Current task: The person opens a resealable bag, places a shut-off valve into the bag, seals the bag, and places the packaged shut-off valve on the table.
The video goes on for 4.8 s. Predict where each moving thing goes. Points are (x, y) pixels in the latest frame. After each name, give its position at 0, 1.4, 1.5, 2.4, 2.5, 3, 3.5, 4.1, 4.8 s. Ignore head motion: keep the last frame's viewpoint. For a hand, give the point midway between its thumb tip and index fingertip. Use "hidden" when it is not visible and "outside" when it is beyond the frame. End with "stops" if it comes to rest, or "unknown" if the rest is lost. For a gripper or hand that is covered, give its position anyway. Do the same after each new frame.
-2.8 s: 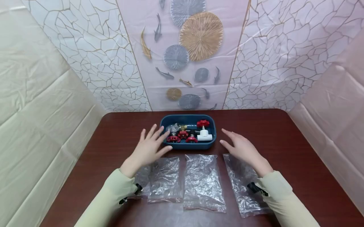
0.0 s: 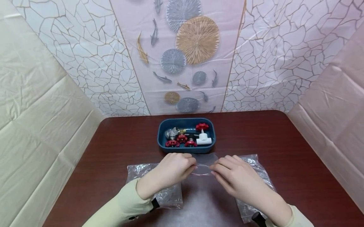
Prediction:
left hand: (200, 167) (191, 146) (192, 145) (193, 149) (192, 150) (189, 151) (189, 151) (192, 153) (193, 155)
right hand: (213, 170) (209, 183) (209, 184) (204, 180) (204, 179) (204, 179) (214, 154) (200, 121) (189, 122)

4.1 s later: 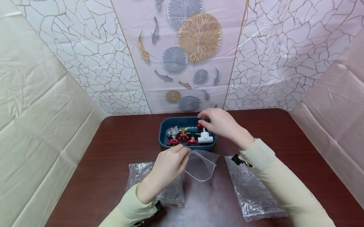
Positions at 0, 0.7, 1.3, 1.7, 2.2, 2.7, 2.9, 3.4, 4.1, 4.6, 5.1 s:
clear resealable plastic bag: (201, 165) (203, 165) (204, 168) (205, 169) (207, 169) (207, 170) (208, 170) (210, 170) (210, 172) (208, 171) (207, 170)
black shut-off valve with red handwheel: (193, 139) (193, 139) (193, 139) (194, 140) (195, 140) (195, 141) (195, 141) (195, 139) (194, 140) (193, 139) (198, 128)
left hand: (194, 152) (195, 154) (197, 156) (198, 157) (200, 157) (201, 158) stops
right hand: (202, 120) (191, 121) (193, 138) (194, 137) (194, 139) (193, 139) (192, 137) (191, 135) (194, 142) (192, 135) (198, 127)

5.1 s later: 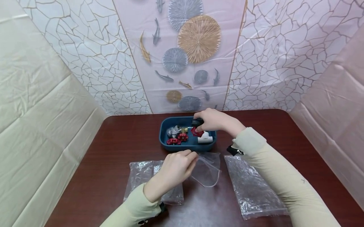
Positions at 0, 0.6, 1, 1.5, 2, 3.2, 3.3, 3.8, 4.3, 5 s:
black shut-off valve with red handwheel: (197, 127) (198, 137) (204, 140) (207, 156) (207, 166) (203, 168) (203, 169) (204, 170) stops
left hand: (201, 158) (201, 157) (199, 157) (198, 153) (201, 151) (205, 157) (205, 158) (205, 158) (205, 162) (198, 168)
right hand: (198, 126) (199, 138) (204, 143) (209, 157) (208, 165) (208, 167) (207, 168) (209, 168) (221, 162) (222, 164)

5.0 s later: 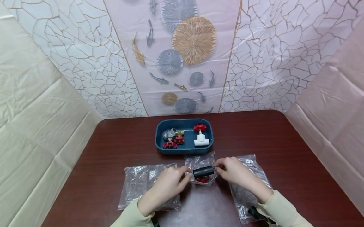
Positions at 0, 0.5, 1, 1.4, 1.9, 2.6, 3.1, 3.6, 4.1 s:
black shut-off valve with red handwheel: (203, 175) (203, 174) (202, 172) (202, 171) (201, 169) (201, 165) (202, 166) stops
left hand: (194, 172) (193, 172) (192, 171) (192, 168) (193, 163) (192, 157) (195, 163) (194, 168) (193, 165)
right hand: (218, 167) (219, 168) (220, 167) (221, 165) (223, 163) (225, 159) (226, 160) (225, 160) (228, 164)

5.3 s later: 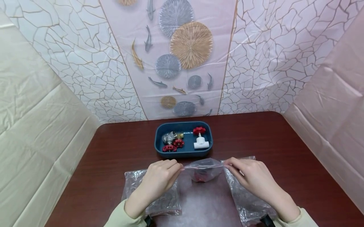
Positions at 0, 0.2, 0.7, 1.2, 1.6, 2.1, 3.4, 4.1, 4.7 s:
right hand: (227, 165) (227, 165) (226, 169) (225, 170) (226, 170) (226, 173) (226, 173) (226, 172) (219, 171)

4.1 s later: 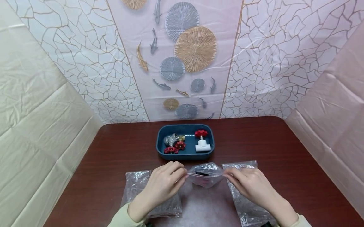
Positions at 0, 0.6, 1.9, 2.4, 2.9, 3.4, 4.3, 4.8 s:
clear resealable plastic bag: (205, 175) (205, 175) (198, 178) (196, 177) (200, 176) (203, 177) (206, 175) (207, 176)
right hand: (228, 175) (221, 174) (196, 175) (199, 173) (205, 172) (210, 172) (220, 170) (226, 170)

